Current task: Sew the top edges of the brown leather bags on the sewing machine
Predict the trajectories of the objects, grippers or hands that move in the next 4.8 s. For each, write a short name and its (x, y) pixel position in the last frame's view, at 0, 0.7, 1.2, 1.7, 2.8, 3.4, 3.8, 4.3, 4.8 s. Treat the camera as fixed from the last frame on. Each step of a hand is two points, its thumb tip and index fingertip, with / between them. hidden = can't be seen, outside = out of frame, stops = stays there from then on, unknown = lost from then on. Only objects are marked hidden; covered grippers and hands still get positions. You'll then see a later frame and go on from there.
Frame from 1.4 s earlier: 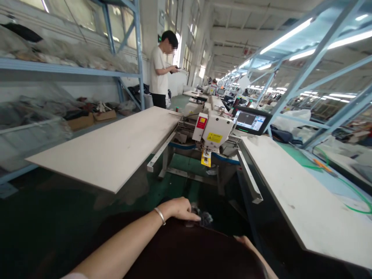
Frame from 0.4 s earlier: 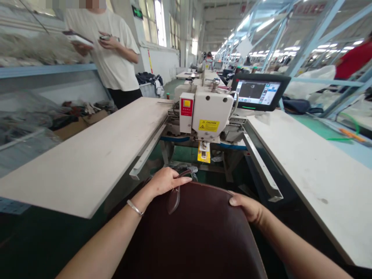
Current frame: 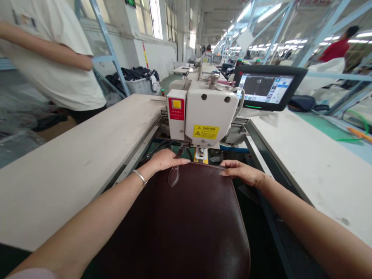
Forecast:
brown leather bag: (183, 221) (181, 191) (180, 191) (181, 188) (180, 192) (179, 194) (179, 195) (179, 197) (182, 197)
left hand: (189, 161)/(169, 165) (183, 146)/(183, 141) unknown
right hand: (221, 174)/(222, 173) (213, 156)/(209, 150) (212, 155)/(209, 149) (211, 155)/(208, 149) stops

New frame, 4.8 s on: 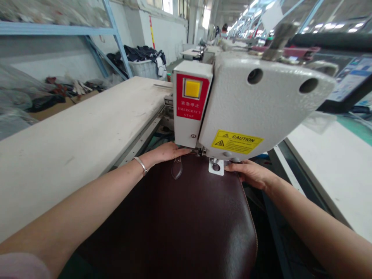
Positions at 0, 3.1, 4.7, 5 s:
brown leather bag: (185, 219) (221, 235) (219, 220) (219, 220)
left hand: (189, 151)/(183, 157) (201, 163)/(205, 157) (200, 159)/(202, 158) (200, 159)/(202, 159)
right hand: (225, 168)/(221, 159) (236, 174)/(250, 181) (236, 169)/(248, 177) (236, 169)/(249, 178)

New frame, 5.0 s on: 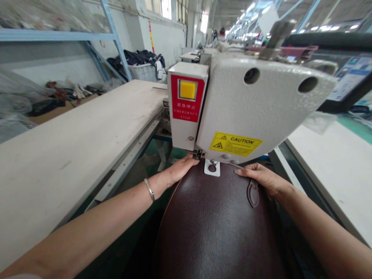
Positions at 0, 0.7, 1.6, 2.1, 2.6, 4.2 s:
brown leather bag: (220, 225) (219, 232) (220, 236) (221, 237) (221, 242) outside
left hand: (199, 162)/(201, 162) (199, 163)/(201, 158) (202, 171)/(202, 154) (202, 173)/(201, 155) (202, 173)/(203, 168) (184, 251)/(163, 253)
right hand: (236, 172)/(249, 180) (236, 173)/(248, 180) (227, 167)/(226, 167) (228, 170)/(226, 169) (227, 167)/(229, 169) (255, 245)/(234, 257)

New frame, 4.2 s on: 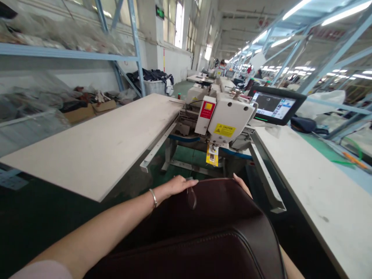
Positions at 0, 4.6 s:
brown leather bag: (203, 231) (188, 187)
left hand: (199, 182)/(184, 191) (192, 141)/(184, 151)
right hand: (233, 174)/(224, 186) (218, 158)/(218, 159)

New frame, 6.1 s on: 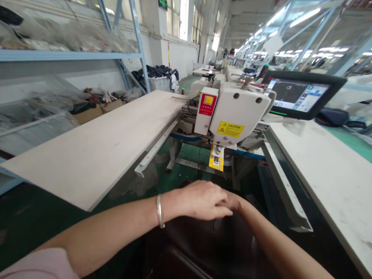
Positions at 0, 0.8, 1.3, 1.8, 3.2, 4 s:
brown leather bag: (209, 244) (217, 206) (224, 192) (223, 189) (221, 191) (221, 192)
left hand: (236, 221)/(229, 209) (205, 164)/(197, 162) (209, 151)/(211, 149) (209, 149)/(211, 149) (210, 152)/(213, 148) (211, 154)/(210, 148)

